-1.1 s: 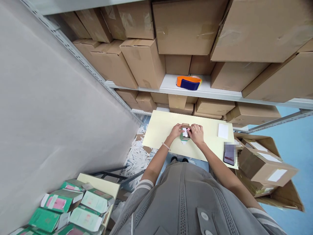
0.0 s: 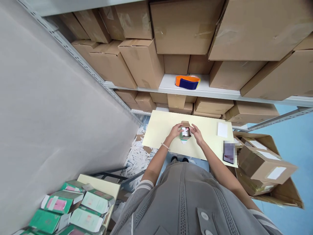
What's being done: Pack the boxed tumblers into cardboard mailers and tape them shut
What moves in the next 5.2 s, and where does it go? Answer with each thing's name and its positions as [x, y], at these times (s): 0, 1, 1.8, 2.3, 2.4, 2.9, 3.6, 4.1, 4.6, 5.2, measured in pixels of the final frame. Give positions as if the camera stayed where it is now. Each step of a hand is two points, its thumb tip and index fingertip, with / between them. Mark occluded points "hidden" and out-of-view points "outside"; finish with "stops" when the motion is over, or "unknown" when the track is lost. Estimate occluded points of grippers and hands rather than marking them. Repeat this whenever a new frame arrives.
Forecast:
green and white tumbler box: [185, 132] [185, 133] [185, 132] [186, 133] [185, 133] [186, 133] [176, 128] [163, 120] [160, 120] [160, 120]
left hand: [183, 131]/[184, 124] [184, 134]/[186, 130] [184, 134]/[188, 130] [184, 136]/[188, 130] [184, 136]/[188, 131] [187, 138]/[189, 129] [177, 130]/[178, 121] [163, 120]/[162, 112] [159, 121]/[158, 112] [158, 120]/[156, 113]
right hand: [190, 127]/[190, 124] [190, 133]/[187, 129] [190, 133]/[187, 132] [190, 133]/[187, 132] [190, 134]/[187, 133] [191, 136]/[187, 134] [191, 135]/[189, 129] [173, 127]/[169, 121] [164, 124]/[158, 118] [163, 124]/[157, 118]

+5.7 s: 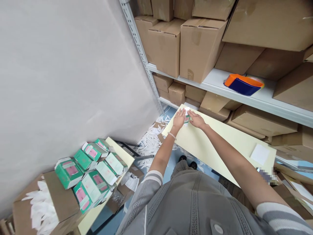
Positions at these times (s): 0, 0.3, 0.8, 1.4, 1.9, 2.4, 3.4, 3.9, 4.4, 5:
left hand: [185, 117]/[187, 111] [180, 121]/[183, 115] [138, 163]/[136, 154] [113, 193]/[114, 183] [105, 201]/[108, 193] outside outside outside outside outside
right hand: [191, 121]/[187, 112] [195, 121]/[193, 112] [163, 143]/[157, 135] [145, 160]/[141, 155] [133, 167]/[130, 164] [110, 206]/[106, 205] outside outside outside outside

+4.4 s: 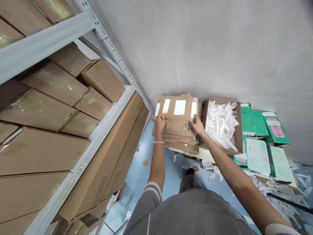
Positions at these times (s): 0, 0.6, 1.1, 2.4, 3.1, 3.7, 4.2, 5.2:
brown cardboard mailer with white labels: [179, 114] [178, 117] [188, 118] hidden hidden hidden outside outside
right hand: [190, 121]/[192, 115] [194, 120]/[196, 112] [213, 125]/[215, 115] unknown

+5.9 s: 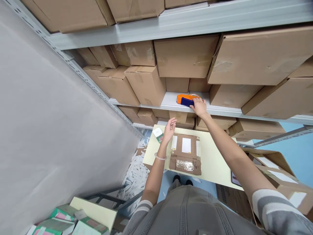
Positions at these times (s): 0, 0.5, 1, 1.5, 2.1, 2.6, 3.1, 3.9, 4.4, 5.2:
brown cardboard mailer with white labels: [186, 153] [186, 153] [186, 153] [186, 153] [186, 153] [187, 152] [186, 151] [185, 152] [186, 153] [189, 144]
orange and blue tape dispenser: [187, 101] [192, 103] [215, 143] [215, 160] [213, 162] stops
left hand: [176, 123]/[175, 118] [175, 128]/[175, 123] [179, 145]/[180, 141] [176, 155]/[178, 152] [173, 158]/[175, 155] [176, 155]/[177, 152] [173, 159]/[173, 154] unknown
right hand: [190, 105]/[191, 100] [196, 107]/[196, 106] [217, 150]/[218, 149] [214, 168]/[214, 166] [212, 168]/[213, 165] [198, 161]/[197, 156] [196, 164]/[198, 157] [196, 164]/[199, 159] [198, 165]/[199, 160] [195, 150]/[194, 148]

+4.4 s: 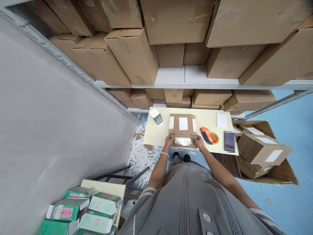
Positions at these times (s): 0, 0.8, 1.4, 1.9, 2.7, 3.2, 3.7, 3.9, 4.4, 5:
brown cardboard mailer with white labels: [183, 130] [186, 120] [187, 122] [186, 124] [188, 124] [186, 126] stops
left hand: [174, 138]/[173, 138] [183, 127]/[186, 128] [179, 131]/[184, 129] [174, 129]/[179, 122] [174, 126]/[179, 120] [181, 133]/[177, 121] [185, 136]/[179, 122] [183, 136]/[180, 122] stops
right hand: [195, 139]/[195, 135] [192, 126]/[191, 125] [191, 122]/[198, 113] [193, 125]/[199, 115] [197, 129]/[201, 119] [195, 131]/[198, 121] [194, 131]/[198, 122] [194, 131]/[199, 121] [191, 117]/[189, 104] [191, 120]/[187, 109]

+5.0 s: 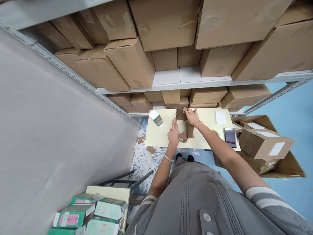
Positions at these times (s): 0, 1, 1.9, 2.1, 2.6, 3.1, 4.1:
left hand: [182, 135]/[178, 121] [182, 134]/[180, 121] [182, 133]/[179, 122] [180, 133]/[177, 124] [172, 130]/[165, 126] [172, 125]/[170, 123] [172, 129]/[172, 125]
right hand: [189, 118]/[184, 108] [183, 114]/[181, 106] [181, 112]/[180, 108] [185, 115]/[182, 109] [191, 120]/[189, 114] [198, 128]/[199, 125] [210, 132]/[211, 131]

